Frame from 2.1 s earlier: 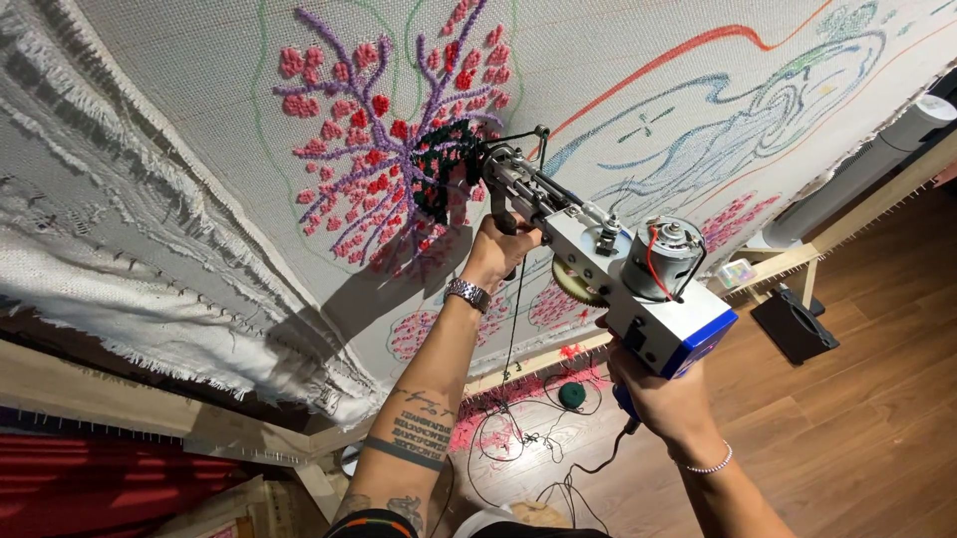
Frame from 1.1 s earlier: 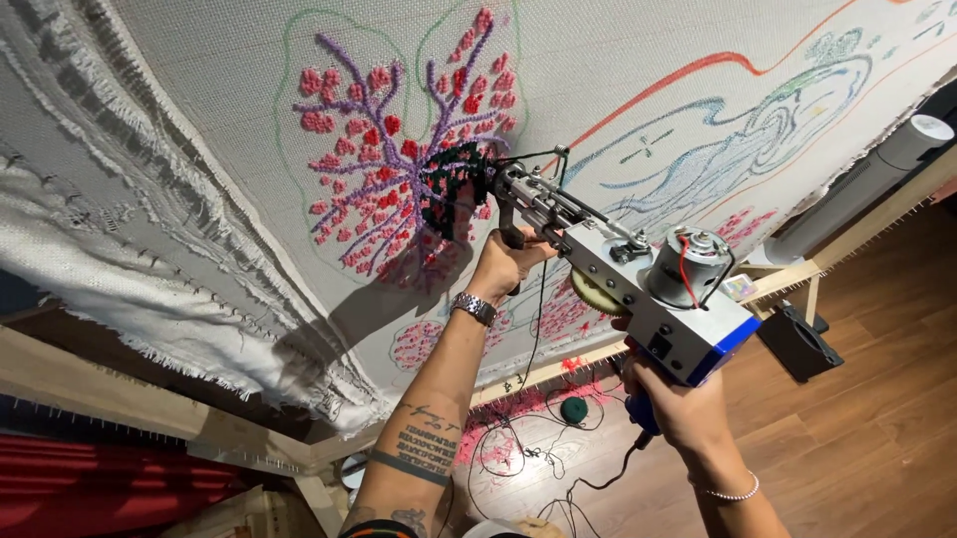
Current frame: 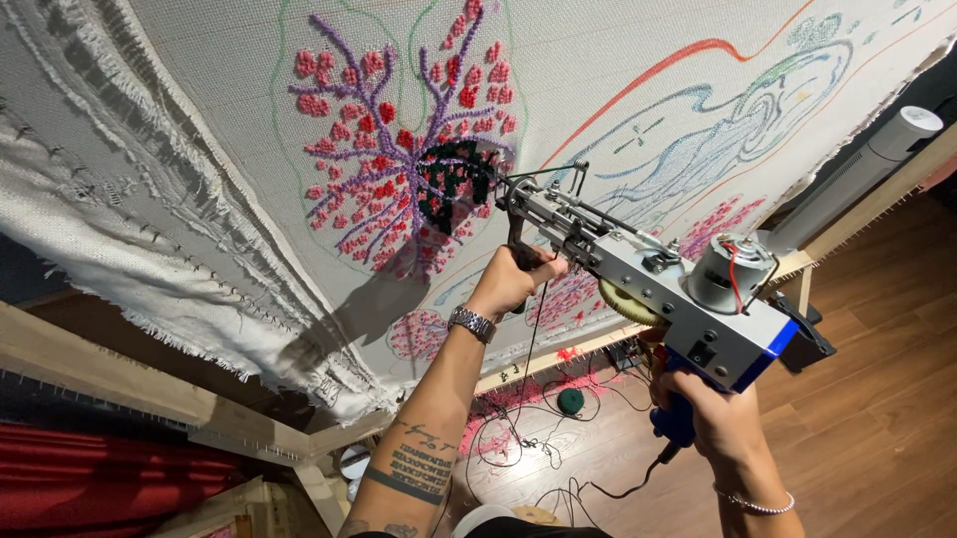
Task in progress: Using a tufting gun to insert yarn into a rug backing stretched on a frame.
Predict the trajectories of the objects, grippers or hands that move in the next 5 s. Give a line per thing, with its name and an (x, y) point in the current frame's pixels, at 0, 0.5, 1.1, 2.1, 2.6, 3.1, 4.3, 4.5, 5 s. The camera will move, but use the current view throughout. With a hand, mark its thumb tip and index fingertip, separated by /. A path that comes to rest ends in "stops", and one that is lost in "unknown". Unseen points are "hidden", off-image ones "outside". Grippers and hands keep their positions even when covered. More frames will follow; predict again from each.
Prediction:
silver and blue tufting gun: (661, 287) (649, 277) (608, 270) (618, 273) (677, 287) (691, 290) (626, 282) (610, 279) (613, 281)
left hand: (565, 266)/(551, 272) (559, 257)/(547, 263) (532, 232)/(520, 230) (540, 229)/(523, 227) (580, 251)/(581, 259) (588, 260)/(576, 259) (551, 245)/(531, 244) (539, 236)/(530, 239) (537, 236)/(538, 223)
right hand: (676, 373)/(671, 359) (662, 360)/(657, 341) (607, 344)/(612, 337) (618, 343)/(616, 323) (695, 373)/(689, 353) (703, 377)/(695, 352) (635, 353)/(629, 327) (615, 348)/(611, 330) (620, 351)/(611, 332)

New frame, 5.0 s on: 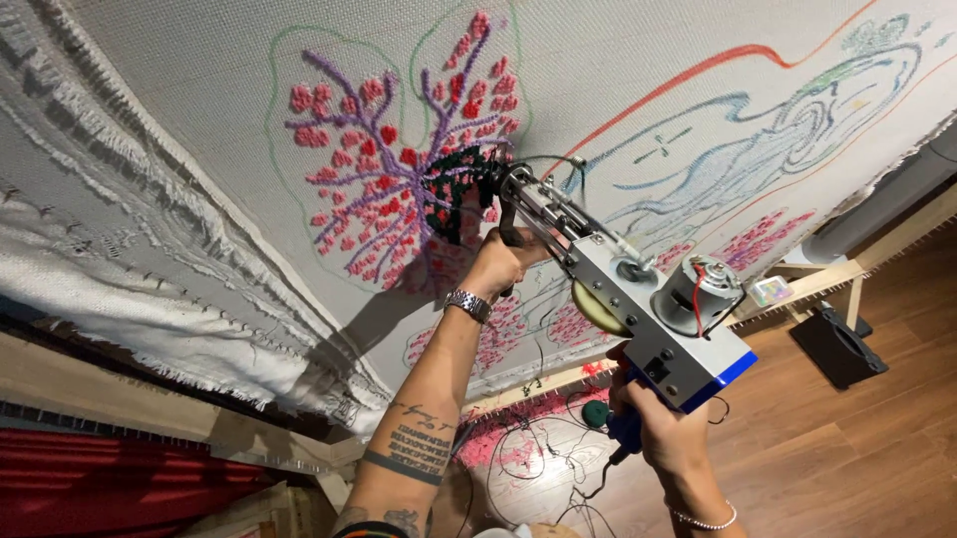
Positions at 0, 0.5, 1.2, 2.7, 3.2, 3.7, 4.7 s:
silver and blue tufting gun: (631, 302) (654, 306) (710, 324) (770, 349) (771, 351) (762, 352) (749, 351)
left hand: (554, 249)/(555, 235) (544, 267)/(545, 240) (609, 283)/(603, 268) (514, 199)/(499, 190) (506, 199)/(499, 197) (517, 233)/(509, 237) (529, 264)/(519, 234)
right hand: (633, 384)/(624, 361) (654, 394)/(653, 372) (724, 420)/(719, 391) (779, 451)/(766, 402) (779, 451)/(767, 413) (773, 455)/(757, 416) (769, 458)/(751, 418)

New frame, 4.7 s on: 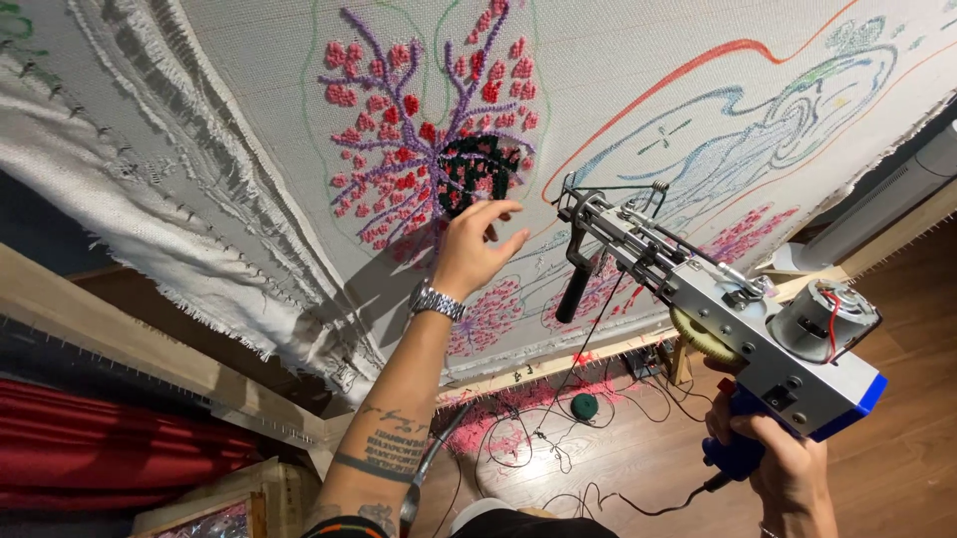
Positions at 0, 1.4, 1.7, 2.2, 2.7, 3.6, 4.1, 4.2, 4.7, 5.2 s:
silver and blue tufting gun: (730, 326) (656, 328) (636, 337) (626, 334) (605, 320) (585, 307) (543, 308) (546, 306) (550, 309) (554, 313)
left hand: (529, 235)/(522, 205) (539, 321)/(523, 278) (545, 313)/(531, 307) (536, 303)/(520, 296) (523, 288)/(516, 284) (509, 282)/(498, 283) (481, 271)/(472, 269) (484, 271)/(474, 265) (486, 274)/(466, 263) (467, 259)/(466, 258)
right hand: (742, 423)/(728, 388) (688, 421)/(676, 392) (669, 423)/(655, 391) (643, 409)/(638, 394) (609, 387)/(609, 376) (592, 375)/(588, 361) (551, 368)/(557, 349) (552, 369)/(555, 361) (549, 375)/(546, 362) (550, 376)/(546, 360)

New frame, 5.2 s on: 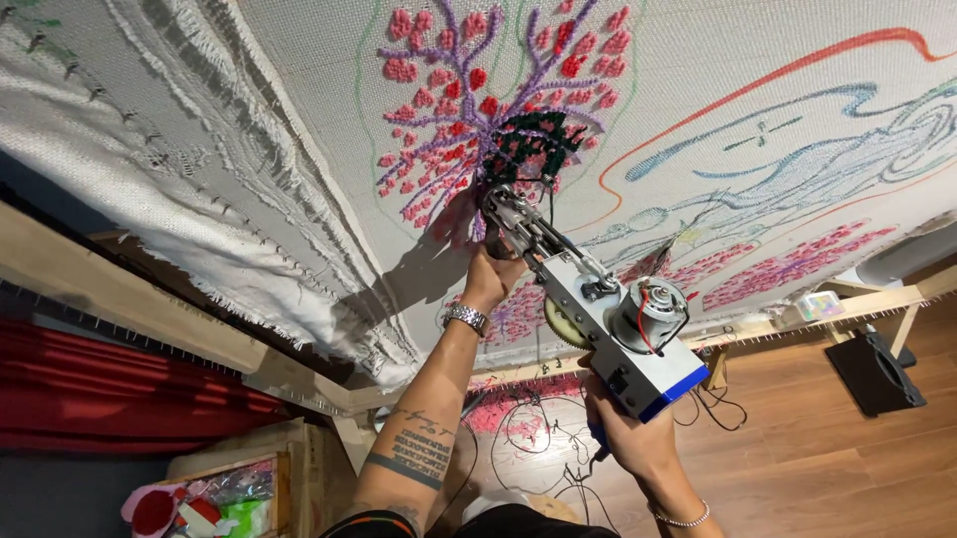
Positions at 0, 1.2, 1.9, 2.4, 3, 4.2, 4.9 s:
silver and blue tufting gun: (598, 317) (635, 324) (653, 328) (643, 320) (611, 306) (678, 336) (647, 325)
left hand: (509, 245)/(508, 244) (542, 269)/(538, 267) (564, 289)/(571, 298) (558, 282)/(558, 294) (542, 261)/(544, 261) (576, 282)/(573, 285) (565, 289)/(549, 295)
right hand: (591, 388)/(588, 369) (644, 402)/(643, 385) (663, 404)/(661, 387) (653, 394)/(655, 382) (612, 384)/(614, 365) (682, 419)/(686, 405) (655, 403)/(653, 387)

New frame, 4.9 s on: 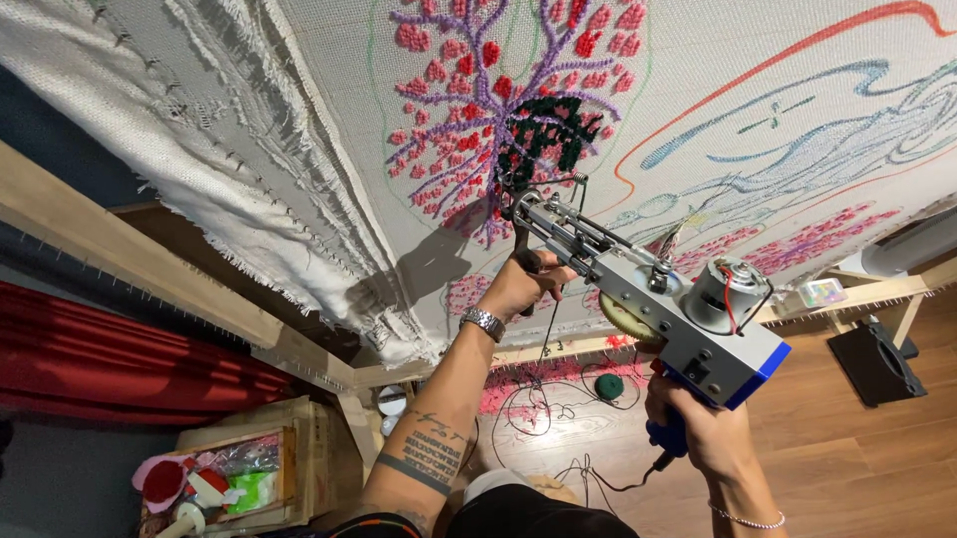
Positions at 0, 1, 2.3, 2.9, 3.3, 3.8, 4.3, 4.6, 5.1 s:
silver and blue tufting gun: (655, 311) (616, 287) (660, 310) (656, 309) (611, 286) (600, 283) (615, 289) (640, 303) (675, 312)
left hand: (572, 274)/(556, 281) (541, 238)/(543, 229) (570, 272)/(568, 274) (569, 275)/(558, 271) (543, 247)/(537, 246) (539, 235)/(534, 233) (552, 235)/(546, 240) (566, 255)/(555, 253) (579, 262)/(573, 268)
right hand: (663, 388)/(661, 372) (613, 357)/(609, 341) (673, 390)/(669, 370) (667, 390)/(661, 369) (617, 357)/(618, 342) (602, 354)/(598, 340) (616, 364)/(612, 349) (656, 382)/(654, 368) (682, 394)/(680, 375)

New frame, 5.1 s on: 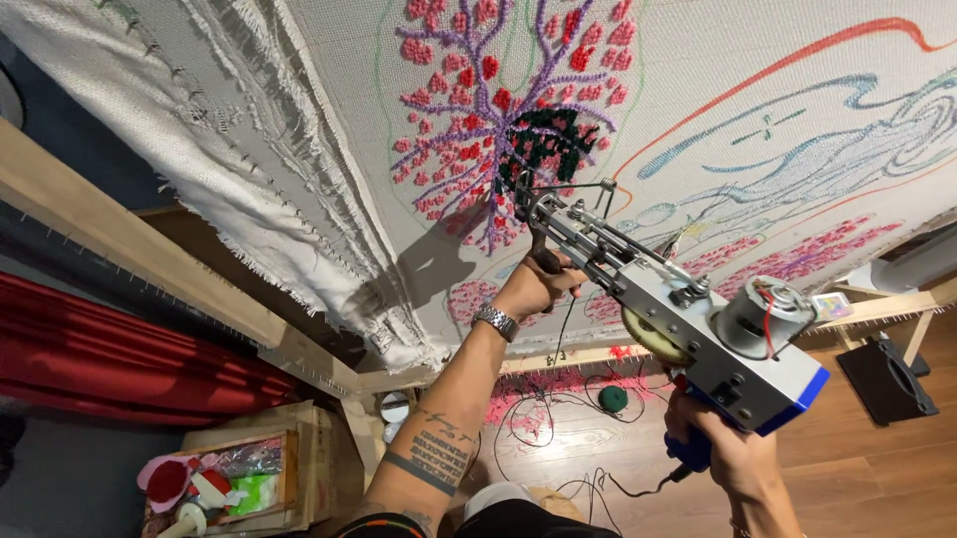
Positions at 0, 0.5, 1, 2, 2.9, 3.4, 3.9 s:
silver and blue tufting gun: (680, 326) (656, 319) (642, 308) (626, 309) (658, 322) (625, 297) (611, 297)
left hand: (585, 274)/(579, 280) (575, 284)/(568, 290) (564, 268)/(556, 262) (554, 263)/(548, 265) (572, 283)/(560, 285) (556, 259)/(551, 263) (552, 245)/(545, 253)
right hand: (686, 410)/(685, 390) (665, 396)/(661, 381) (649, 383)/(648, 370) (629, 384)/(627, 366) (668, 400)/(665, 382) (635, 368)/(634, 356) (616, 367)/(615, 353)

